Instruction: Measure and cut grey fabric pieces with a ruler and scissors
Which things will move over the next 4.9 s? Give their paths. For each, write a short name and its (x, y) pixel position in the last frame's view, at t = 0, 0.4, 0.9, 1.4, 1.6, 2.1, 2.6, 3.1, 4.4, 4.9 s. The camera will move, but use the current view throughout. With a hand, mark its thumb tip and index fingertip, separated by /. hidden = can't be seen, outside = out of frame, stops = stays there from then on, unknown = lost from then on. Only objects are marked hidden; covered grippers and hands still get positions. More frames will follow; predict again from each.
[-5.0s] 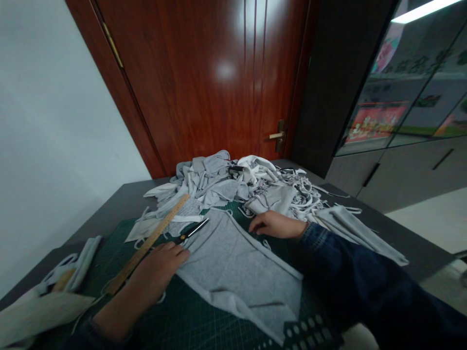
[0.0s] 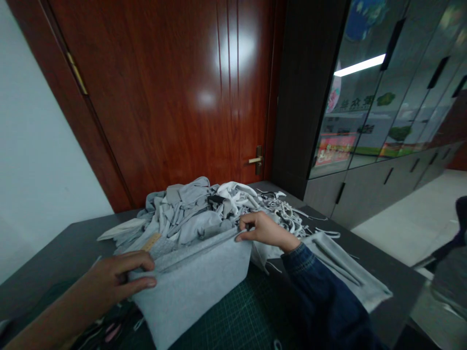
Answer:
rectangular light grey fabric piece: (193, 282) (189, 270) (196, 263) (195, 259) (195, 260) (193, 261) (195, 263) (199, 318) (204, 321) (207, 334)
left hand: (153, 276)/(148, 280) (152, 262)/(133, 275) (145, 260)/(132, 267) (143, 263)/(138, 264) (139, 258)/(133, 259) (135, 257)/(131, 251) (154, 248)/(155, 250) (150, 270)/(148, 270) outside outside
right hand: (234, 240)/(245, 236) (234, 233)/(254, 232) (241, 225)/(249, 227) (242, 224)/(248, 224) (241, 222)/(248, 222) (242, 221)/(242, 213) (233, 230)/(228, 232) (240, 248)/(238, 249) (246, 318)/(256, 296) (255, 322)/(252, 310)

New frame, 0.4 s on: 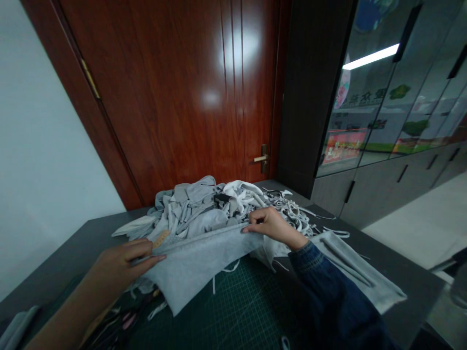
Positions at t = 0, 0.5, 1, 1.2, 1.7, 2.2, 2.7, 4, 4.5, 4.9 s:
rectangular light grey fabric piece: (198, 264) (204, 258) (204, 255) (204, 255) (202, 256) (204, 258) (208, 311) (213, 314) (216, 325) (219, 330)
left hand: (163, 256)/(147, 268) (157, 254)/(146, 260) (155, 257)/(151, 257) (152, 252)/(146, 253) (148, 250)/(144, 245) (165, 243)/(166, 245) (162, 263)/(160, 264) (171, 349)/(163, 349) outside outside
right hand: (241, 230)/(261, 229) (248, 222)/(255, 224) (249, 221)/(255, 221) (248, 219)/(254, 219) (248, 219)/(249, 210) (239, 227)/(235, 229) (247, 245)/(245, 246) (254, 312)/(263, 292) (263, 316)/(260, 305) outside/(268, 337)

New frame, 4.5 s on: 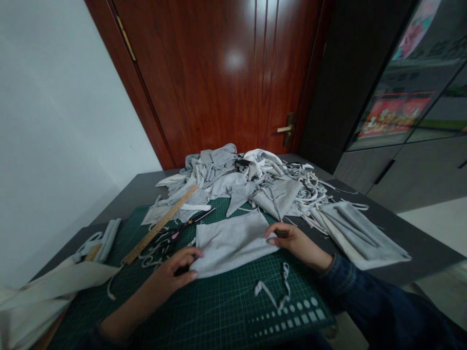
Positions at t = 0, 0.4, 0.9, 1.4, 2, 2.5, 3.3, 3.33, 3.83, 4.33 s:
rectangular light grey fabric piece: (232, 243) (233, 248) (223, 200) (213, 192) (221, 213) (230, 220) (236, 221) stops
left hand: (198, 273)/(201, 263) (188, 294)/(204, 279) (183, 184)/(181, 184) (181, 169)/(177, 170) (220, 187)/(210, 179) (223, 193)/(223, 181) (216, 192)/(222, 194) (217, 191)/(223, 194) (222, 193)/(228, 194) (219, 184)/(219, 184)
right hand: (267, 243)/(266, 238) (283, 271)/(269, 259) (262, 177)/(263, 177) (260, 166)/(260, 170) (226, 190)/(224, 185) (225, 195)/(228, 194) (224, 206)/(231, 203) (224, 205)/(231, 203) stops

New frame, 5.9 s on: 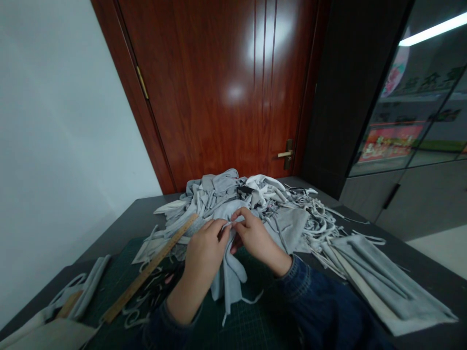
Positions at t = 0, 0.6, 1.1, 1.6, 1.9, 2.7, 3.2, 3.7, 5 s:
rectangular light grey fabric piece: (230, 270) (229, 248) (231, 233) (244, 261) (243, 256) (354, 255) (377, 261) (391, 273) (338, 244)
pointed grey fabric scrap: hidden hidden hidden hidden hidden hidden (249, 219) (249, 219) (234, 226)
left hand: (227, 227)/(229, 228) (223, 223)/(225, 222) (212, 214)/(211, 213) (231, 226)/(226, 204) (232, 212)/(229, 217) (334, 205)/(325, 213) (359, 224)/(354, 219) (378, 258)/(372, 241) (177, 240)/(178, 237)
right hand: (230, 224)/(231, 220) (230, 225)/(228, 216) (242, 219)/(246, 218) (238, 218)/(240, 220) (238, 235)/(243, 228) (353, 247)/(339, 244) (401, 264)/(392, 254) (372, 272)/(379, 248) (223, 221)/(216, 217)

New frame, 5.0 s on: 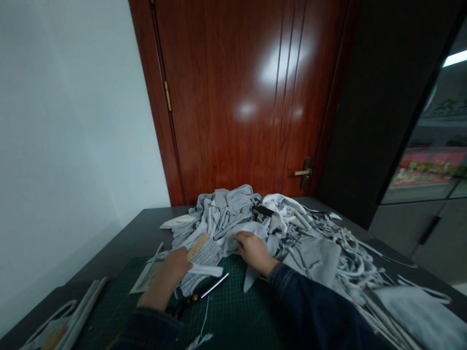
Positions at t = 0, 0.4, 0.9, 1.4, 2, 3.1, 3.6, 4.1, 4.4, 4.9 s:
irregular grey fabric piece: hidden hidden hidden hidden (245, 225) (229, 262) (227, 262) (235, 252) (228, 250) (234, 251)
right hand: (239, 244)/(231, 239) (243, 215)/(235, 206) (251, 226)/(249, 228) (236, 223)/(230, 215) (250, 205)/(251, 211) (247, 223)/(250, 225) (249, 224)/(255, 227) (255, 218)/(259, 223) (254, 220)/(254, 222) (257, 217)/(256, 218)

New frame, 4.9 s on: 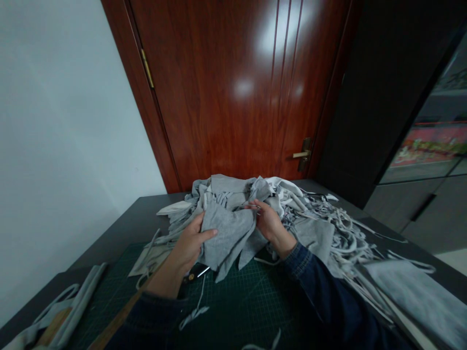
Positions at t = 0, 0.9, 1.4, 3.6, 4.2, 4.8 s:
irregular grey fabric piece: (228, 235) (219, 232) (219, 241) (203, 253) (209, 225) (223, 226)
pointed grey fabric scrap: (251, 248) (251, 248) (251, 248) (250, 244) (254, 237) (241, 220)
left hand: (221, 231)/(218, 211) (200, 214)/(199, 220) (197, 218)/(194, 223) (207, 230)/(206, 223) (247, 231)/(248, 225) (220, 213)/(219, 204)
right hand: (251, 201)/(250, 203) (253, 199)/(254, 203) (248, 201)/(252, 206) (234, 220)/(233, 219) (264, 204)/(261, 204) (270, 201)/(270, 200)

